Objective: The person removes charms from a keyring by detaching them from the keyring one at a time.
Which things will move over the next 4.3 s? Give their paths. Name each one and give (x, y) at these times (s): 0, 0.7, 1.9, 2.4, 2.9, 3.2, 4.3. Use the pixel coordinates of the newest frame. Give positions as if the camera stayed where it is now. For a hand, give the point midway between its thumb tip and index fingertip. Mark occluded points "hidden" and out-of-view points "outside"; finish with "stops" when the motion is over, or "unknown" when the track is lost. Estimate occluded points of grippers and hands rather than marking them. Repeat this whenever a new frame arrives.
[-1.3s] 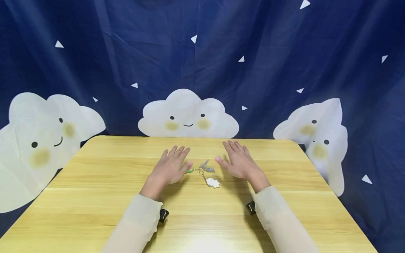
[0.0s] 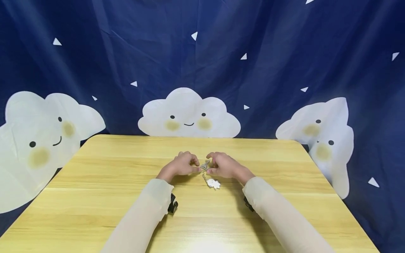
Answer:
gold keyring with white astronaut charm: (207, 177) (207, 176) (206, 172) (202, 164) (203, 155) (203, 156) (206, 159)
gray charm: (207, 168) hidden hidden (199, 165) (201, 158) (201, 156) hidden
green charm: hidden hidden (193, 167) (197, 160) (200, 156) (201, 154) (205, 160)
left hand: (199, 170) (200, 171) (197, 159) (199, 153) (200, 147) (201, 144) (204, 147)
right hand: (206, 168) (205, 169) (201, 162) (203, 152) (205, 148) (205, 144) (210, 148)

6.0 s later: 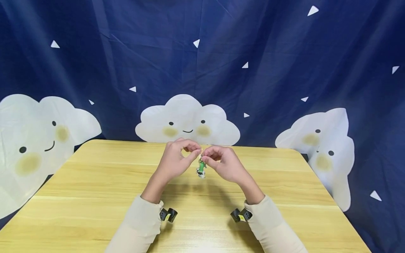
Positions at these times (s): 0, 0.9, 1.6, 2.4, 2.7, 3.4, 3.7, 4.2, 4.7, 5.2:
gray charm: hidden (205, 164) (204, 165) (210, 166) (211, 167) (213, 164) (214, 165) (214, 163) stops
right hand: (201, 160) (202, 157) (201, 161) (207, 157) (207, 158) (211, 155) (210, 156) (211, 155) stops

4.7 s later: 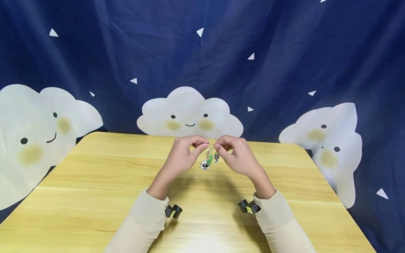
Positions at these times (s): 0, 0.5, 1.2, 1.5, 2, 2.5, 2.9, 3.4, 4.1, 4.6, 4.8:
gold keyring with white astronaut charm: (207, 157) (208, 155) (205, 162) (203, 160) (205, 165) stops
gray charm: (216, 157) (217, 157) (213, 161) (211, 163) (213, 164) (212, 167) (213, 168) (213, 173) stops
green charm: (210, 160) (210, 159) (209, 164) (205, 161) (206, 164) (207, 167) stops
left hand: (207, 145) (208, 145) (204, 150) (202, 152) (205, 158) (204, 159) stops
right hand: (214, 149) (215, 149) (211, 153) (210, 155) (210, 157) (210, 159) (211, 161) (210, 165) stops

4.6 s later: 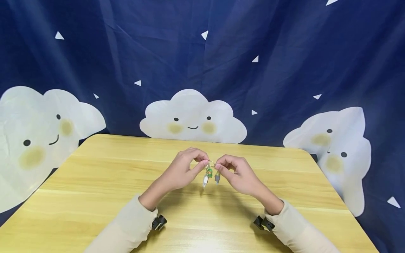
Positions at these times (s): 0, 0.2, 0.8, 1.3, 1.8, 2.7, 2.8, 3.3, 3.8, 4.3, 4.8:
gold keyring with white astronaut charm: (207, 173) (207, 171) (209, 175) (206, 174) (210, 174) (208, 175) (208, 174) (209, 175) (208, 177) (209, 178) (209, 181)
green charm: (210, 173) (210, 172) (214, 176) (209, 176) (213, 172) (211, 176) (211, 176) (212, 175) (211, 178) (212, 180) (211, 182)

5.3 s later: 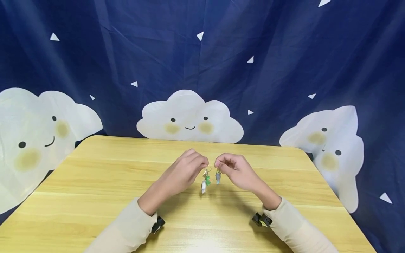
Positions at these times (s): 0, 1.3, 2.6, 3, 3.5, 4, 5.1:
gold keyring with white astronaut charm: (205, 179) (202, 180) (201, 174) (200, 174) (202, 174) (199, 168) (200, 169)
gray charm: (218, 176) (228, 166) hidden hidden hidden hidden hidden
green charm: (208, 180) (206, 180) (203, 175) (203, 175) (204, 173) stops
left hand: (206, 167) (205, 167) (201, 160) (200, 160) (202, 158) (202, 155) (201, 154)
right hand: (216, 167) (225, 161) (211, 167) (204, 168) (203, 166) (202, 162) (201, 165)

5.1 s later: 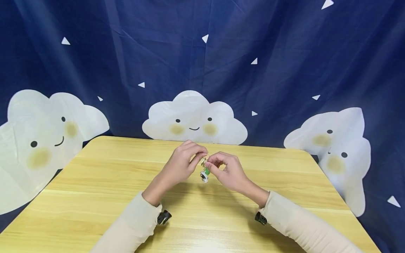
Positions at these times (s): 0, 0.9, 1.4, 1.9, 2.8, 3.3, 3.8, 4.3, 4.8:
gold keyring with white astronaut charm: (204, 169) (204, 171) (206, 173) (207, 173) (205, 177) (206, 176) (206, 176) (212, 174) (214, 173)
green charm: (208, 171) (211, 169) (212, 172) (213, 172) (212, 176) (213, 173) (214, 173) (217, 169) (218, 171)
left hand: (205, 155) (206, 157) (205, 160) (206, 161) (205, 163) (207, 162) (207, 162) (211, 161) (210, 160)
right hand: (205, 166) (211, 163) (212, 165) (214, 166) (212, 168) (215, 165) (214, 165) (218, 162) (220, 161)

